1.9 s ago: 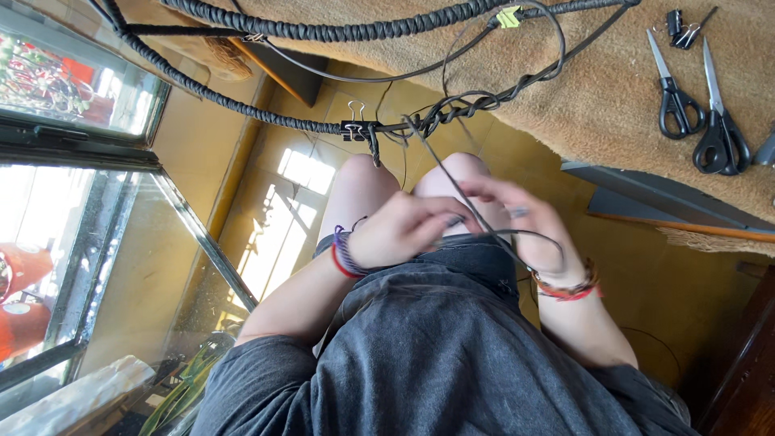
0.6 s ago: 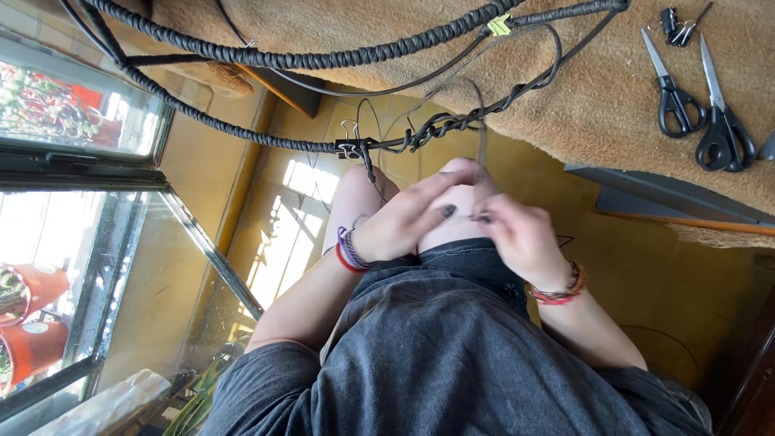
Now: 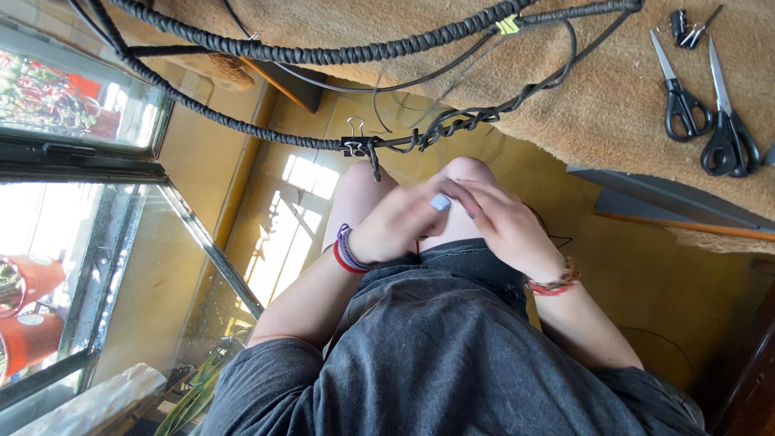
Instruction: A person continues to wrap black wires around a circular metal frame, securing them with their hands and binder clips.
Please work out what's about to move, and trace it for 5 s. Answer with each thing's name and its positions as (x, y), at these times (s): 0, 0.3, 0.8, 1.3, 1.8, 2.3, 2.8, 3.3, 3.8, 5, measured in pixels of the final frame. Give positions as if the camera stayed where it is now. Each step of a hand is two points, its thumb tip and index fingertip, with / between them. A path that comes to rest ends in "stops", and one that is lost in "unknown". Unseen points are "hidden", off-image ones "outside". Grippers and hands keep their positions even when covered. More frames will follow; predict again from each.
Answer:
long black cord: (451, 189) (442, 198) (422, 177) (462, 182) (517, 173) (532, 182) (476, 198) (437, 163) (457, 237) (475, 215)
left hand: (439, 211)/(468, 194) (448, 203)/(469, 176) (445, 193)/(466, 182) (456, 205)/(480, 190) (535, 112)/(537, 90) (511, 171)/(506, 165) (489, 196)/(543, 163) (442, 200)/(475, 157) (427, 202)/(466, 164) (441, 205)/(467, 183)
right hand: (479, 215)/(457, 193) (473, 219)/(467, 220) (475, 218)/(464, 205) (467, 228)/(460, 215) (515, 189)/(496, 194) (536, 198)/(534, 151) (505, 234)/(495, 234) (477, 231)/(465, 225) (483, 234)/(472, 228) (499, 216)/(485, 214)

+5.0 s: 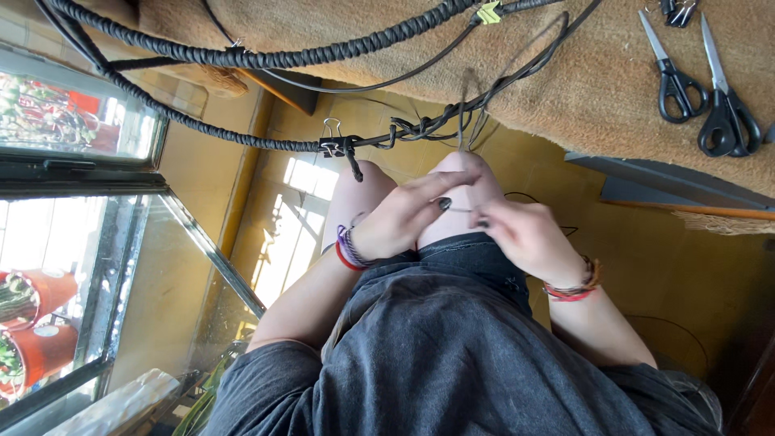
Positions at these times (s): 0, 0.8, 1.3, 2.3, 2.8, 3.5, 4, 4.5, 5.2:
long black cord: (466, 211) (464, 214) (471, 214) (503, 99) (553, 115) (525, 181) (484, 200) (487, 199) (441, 174)
left hand: (432, 203)/(457, 179) (444, 211)/(461, 192) (463, 220)/(481, 170) (498, 110)/(490, 111) (476, 144)/(468, 95) (506, 205)/(485, 151) (443, 188)/(447, 186) (451, 226)/(452, 227) (425, 218)/(452, 216)
right hand: (491, 211)/(478, 210) (497, 211)/(474, 196) (489, 207)/(476, 209) (507, 191)/(501, 167) (560, 157)/(538, 142) (458, 171)/(464, 173) (535, 146)/(469, 152) (510, 194)/(461, 186) (448, 230)/(438, 215)

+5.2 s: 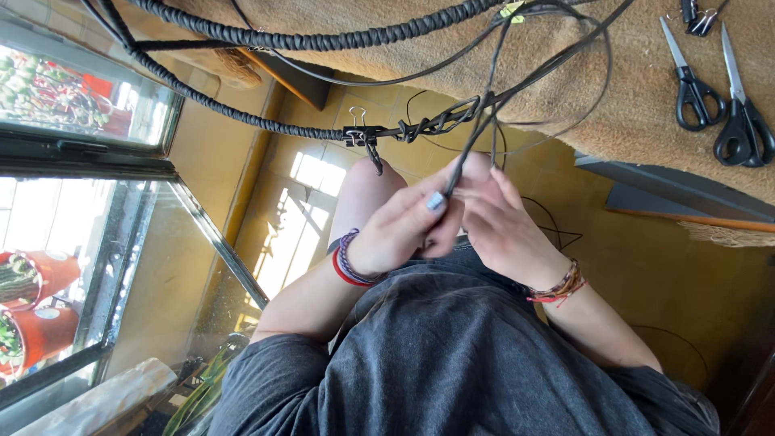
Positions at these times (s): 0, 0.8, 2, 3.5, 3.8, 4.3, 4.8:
long black cord: (458, 170) (453, 162) (478, 216) (491, 217) (478, 171) (488, 185) (537, 175)
left hand: (443, 211)/(468, 211) (461, 228)/(496, 180) (458, 220)/(470, 213) (462, 218)/(475, 219) (470, 206)/(491, 192) (461, 202)/(475, 202) (440, 202)/(439, 199)
right hand: (461, 226)/(452, 211) (480, 228)/(476, 228) (532, 203)/(494, 202) (520, 209)/(485, 188) (470, 213)/(469, 210) (509, 224)/(480, 200) (543, 193)/(508, 193)

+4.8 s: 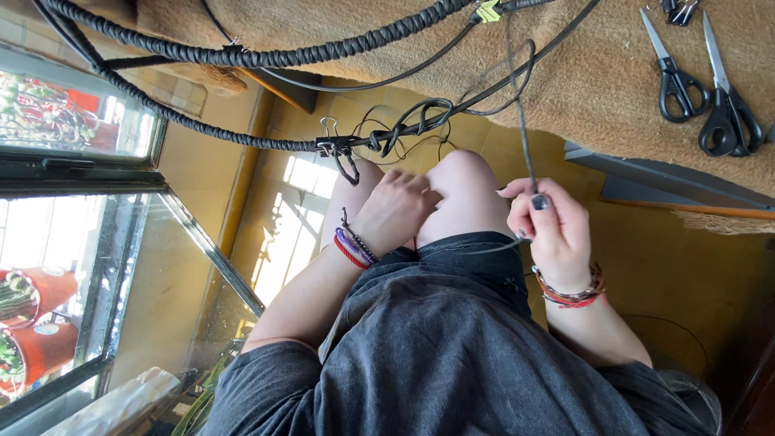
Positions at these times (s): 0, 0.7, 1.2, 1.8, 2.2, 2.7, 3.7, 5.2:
long black cord: (530, 177) (501, 189) (492, 155) (526, 144) (479, 178) (491, 187) (500, 203) (476, 197)
left hand: (434, 205)/(434, 202) (485, 258)/(520, 231) (472, 221)/(489, 203) (447, 122)/(429, 111) (452, 154)/(431, 168) (474, 216)/(476, 207) (448, 239)/(469, 231) (462, 226)/(458, 240)
right hand: (536, 197)/(502, 197) (510, 189)/(506, 178) (620, 146)/(549, 132) (544, 197)/(519, 180) (512, 208)/(486, 205) (481, 190)/(464, 175) (513, 208)/(477, 187) (487, 211)/(458, 189)

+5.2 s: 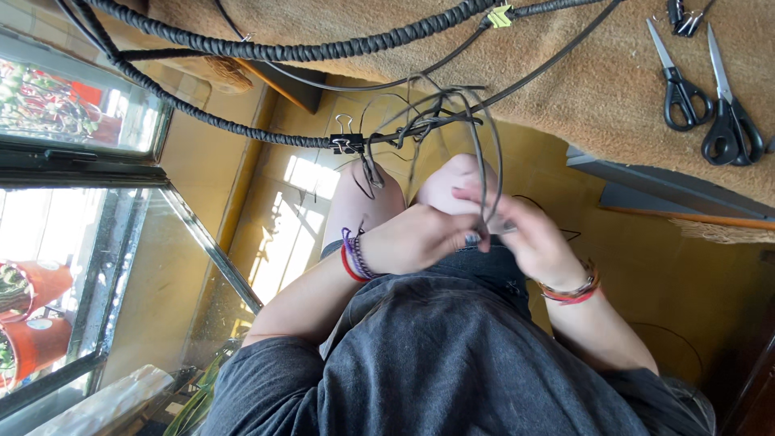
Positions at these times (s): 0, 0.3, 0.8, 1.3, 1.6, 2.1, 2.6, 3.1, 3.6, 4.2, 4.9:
long black cord: (483, 200) (453, 174) (454, 161) (465, 207) (479, 187) (467, 179) (472, 169) (474, 161) (466, 152) (459, 151) (490, 183)
left hand: (470, 228)/(466, 241) (461, 208)/(476, 220) (458, 180)/(483, 187) (446, 205)/(456, 201) (468, 222)/(473, 223) (467, 205)/(469, 210) (467, 200)/(455, 202) (462, 201)/(448, 208) (459, 207)/(467, 165) (473, 142)/(478, 151) (482, 208)/(463, 219)
right hand: (494, 214)/(465, 192) (476, 231)/(471, 219) (479, 218)/(480, 217) (510, 185)/(484, 197) (472, 219)/(452, 193) (511, 231)/(474, 190) (457, 130)/(452, 146) (456, 151)/(473, 123) (473, 158)/(465, 173) (469, 171)/(464, 204) (499, 211)/(473, 165)

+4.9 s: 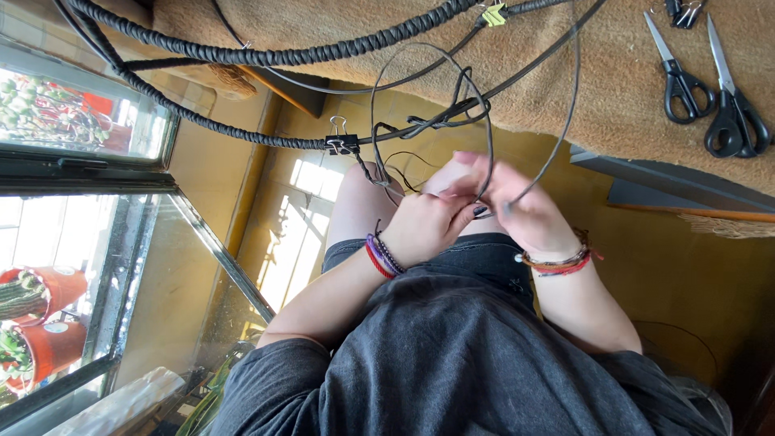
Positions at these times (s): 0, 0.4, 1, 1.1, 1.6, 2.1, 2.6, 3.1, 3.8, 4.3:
long black cord: (487, 182) (476, 162) (474, 210) (472, 222) (471, 224) (461, 105) (444, 118) (458, 112) (464, 145) (430, 154)
left hand: (480, 207)/(462, 217) (466, 191)/(482, 183) (439, 211)/(438, 213) (450, 198)/(458, 184) (419, 205)/(417, 215) (451, 111)/(452, 75) (470, 197)/(466, 202) (450, 190)/(453, 186) (451, 204)/(447, 202) (421, 176)/(459, 163)
right hand: (496, 209)/(469, 163) (445, 225)/(445, 205) (531, 185)/(491, 162) (507, 190)/(490, 186) (509, 183)/(488, 185) (469, 203)/(463, 174) (462, 139)/(450, 136) (461, 122)/(457, 120) (501, 182)/(463, 189) (467, 216)/(458, 201)

